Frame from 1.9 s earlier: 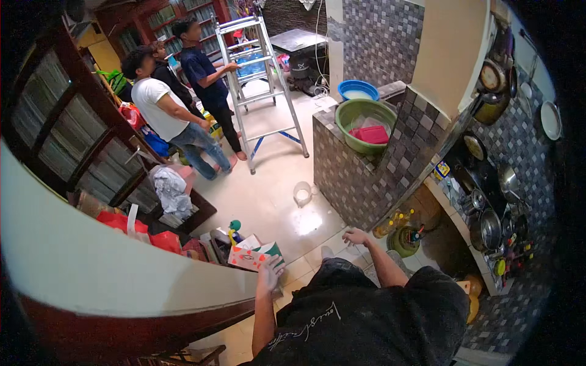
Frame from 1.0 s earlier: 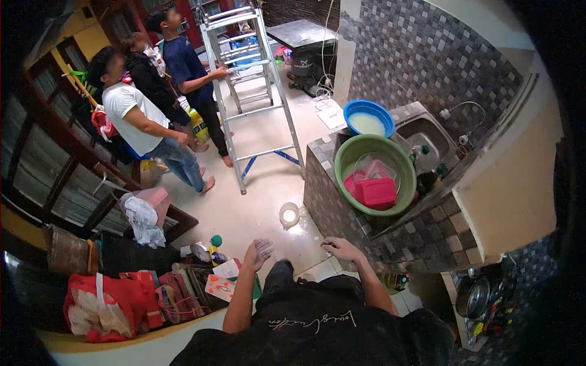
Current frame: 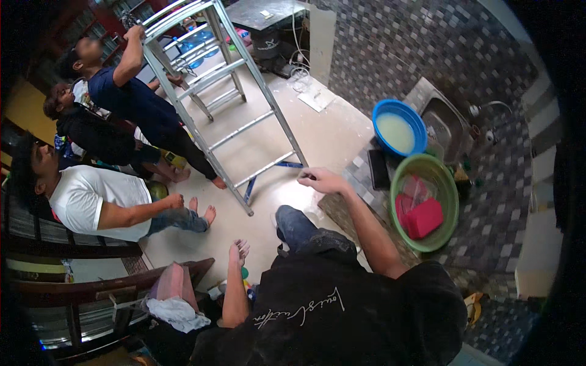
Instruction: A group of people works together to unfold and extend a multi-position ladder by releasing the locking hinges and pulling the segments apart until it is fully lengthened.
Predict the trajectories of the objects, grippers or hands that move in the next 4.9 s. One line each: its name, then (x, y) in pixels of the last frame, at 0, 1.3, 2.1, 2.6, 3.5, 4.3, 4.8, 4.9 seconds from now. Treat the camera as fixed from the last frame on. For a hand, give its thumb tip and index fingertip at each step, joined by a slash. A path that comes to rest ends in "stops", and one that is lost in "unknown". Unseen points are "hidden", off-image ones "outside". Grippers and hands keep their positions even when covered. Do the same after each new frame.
aluminum folding ladder: (218, 94) (197, 70) (197, 70) (201, 55) (193, 66) (188, 58) stops
left hand: (237, 239)/(242, 238) (191, 129)/(188, 140) (211, 134)/(211, 141) (265, 88)/(251, 98) (256, 93)/(254, 101) (255, 98)/(254, 101) (256, 93)/(257, 97) (256, 92)/(256, 97)
right hand: (302, 181)/(302, 179) (261, 95)/(271, 90) (272, 100)/(276, 101) (334, 114)/(332, 116) (325, 85)/(325, 89) (260, 85)/(249, 82) (254, 84)/(247, 82) (254, 84)/(248, 82)

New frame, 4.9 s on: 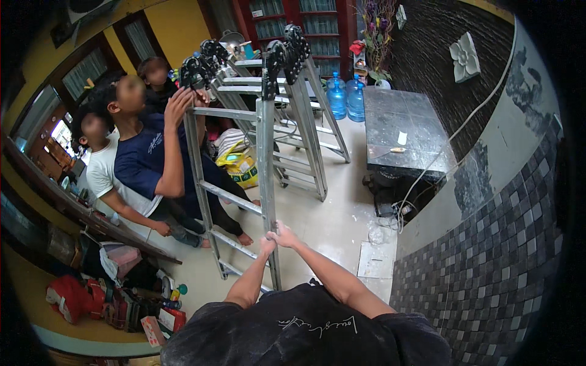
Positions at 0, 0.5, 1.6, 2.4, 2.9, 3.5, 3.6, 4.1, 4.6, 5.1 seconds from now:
aluminum folding ladder: (259, 139) (261, 136) (264, 126) (261, 135) stops
right hand: (267, 234)/(275, 222) (276, 240)/(284, 229) (383, 291)/(381, 292) (375, 282)/(373, 285) (373, 281)/(369, 284) (368, 278)/(366, 281) (368, 279)/(366, 282) (370, 286)/(366, 287) (368, 287)/(365, 289) (365, 292)/(363, 294)

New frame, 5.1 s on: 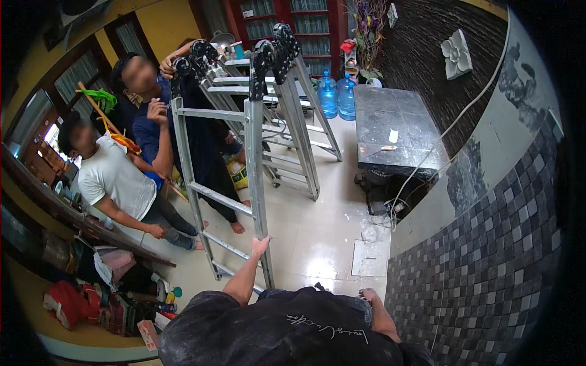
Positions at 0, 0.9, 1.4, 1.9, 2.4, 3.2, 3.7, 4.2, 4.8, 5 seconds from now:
aluminum folding ladder: (251, 135) (252, 135) (250, 136) (249, 135) (249, 135) (241, 144) (238, 144) (235, 147) (229, 149) (233, 147)
left hand: (271, 237)/(267, 239) (271, 235)/(266, 238) (270, 235)/(266, 237) (268, 235)/(266, 237) (269, 237)/(265, 239) (258, 247)/(249, 248) (248, 244)/(239, 243) (233, 249)/(223, 249) (215, 264)/(205, 263) (209, 273)/(200, 270)
right hand: (360, 290)/(357, 292) (360, 283)/(358, 285) (360, 282)/(358, 284) (360, 287)/(359, 289) (359, 288)/(357, 290) (356, 260)/(354, 263) (365, 273)/(362, 275) (367, 278)/(364, 281) (372, 281)/(370, 283) (381, 281)/(379, 283)

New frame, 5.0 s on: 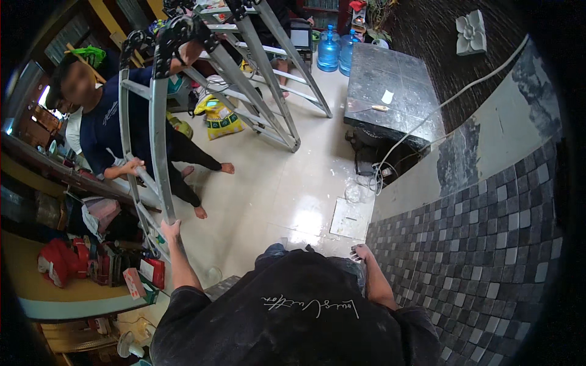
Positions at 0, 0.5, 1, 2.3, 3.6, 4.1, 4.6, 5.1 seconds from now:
aluminum folding ladder: (209, 93) (211, 104) (207, 108) (203, 124) (199, 122) (201, 121) (193, 121) (186, 119)
left hand: (179, 219)/(170, 216) (178, 234)/(169, 233) (170, 228)/(160, 234) (141, 172)/(125, 169) (144, 166)/(130, 165) stops
right hand: (352, 247)/(350, 249) (349, 251)/(347, 253) (349, 254)/(349, 256) (347, 255)/(347, 256) stops

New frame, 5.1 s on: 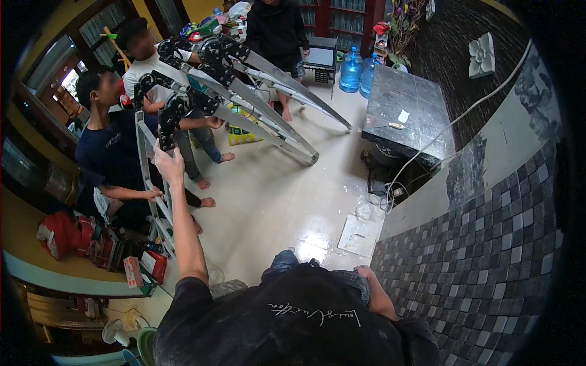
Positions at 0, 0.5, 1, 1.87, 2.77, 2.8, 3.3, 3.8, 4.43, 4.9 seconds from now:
aluminum folding ladder: (220, 110) (221, 113) (223, 114) (223, 109) (223, 107) (222, 107) (212, 119) (210, 121) (211, 118) (217, 112)
left hand: (175, 147)/(159, 140) (175, 147)/(159, 141) (175, 151)/(161, 143) (175, 156)/(162, 145) (180, 156)/(167, 142) (181, 156)/(167, 143) (194, 180)/(172, 170) (194, 177)/(181, 173) (193, 178)/(182, 175) (190, 181)/(179, 177)
right hand: (353, 270)/(353, 272) (352, 272)/(352, 274) (353, 270)/(353, 272) (259, 152)/(270, 133) (262, 142)/(268, 135) (262, 142)/(269, 135) (278, 153)/(283, 144) (339, 215)/(340, 217) (359, 239)/(359, 242) (355, 236)/(355, 239)

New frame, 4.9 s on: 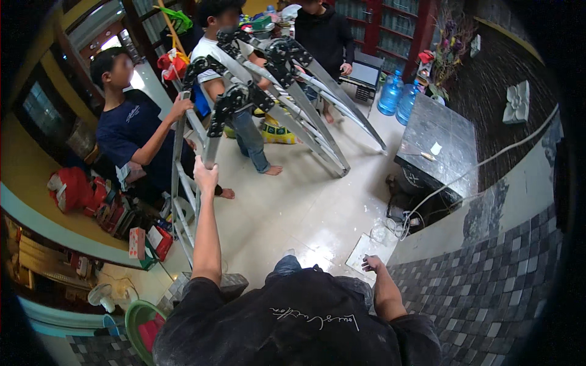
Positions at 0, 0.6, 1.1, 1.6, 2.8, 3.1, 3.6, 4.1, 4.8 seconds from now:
aluminum folding ladder: (256, 102) (268, 106) (269, 105) (270, 106) (258, 104) (260, 101) (262, 100) (264, 101) (262, 88)
left hand: (214, 164)/(204, 158) (213, 163)/(203, 158) (212, 163)/(203, 158) (212, 165)/(203, 161) (200, 173)/(191, 170) (202, 172)/(192, 169) (202, 172)/(192, 169) (205, 173)/(194, 169) (213, 174)/(203, 169)
right hand: (364, 258)/(363, 262) (364, 263)/(364, 267) (364, 265)/(362, 268) (364, 264)/(363, 266) (367, 258)/(366, 260) (366, 254)/(365, 257) (363, 245)/(362, 248) (362, 218)/(361, 221) (337, 44)/(342, 55)

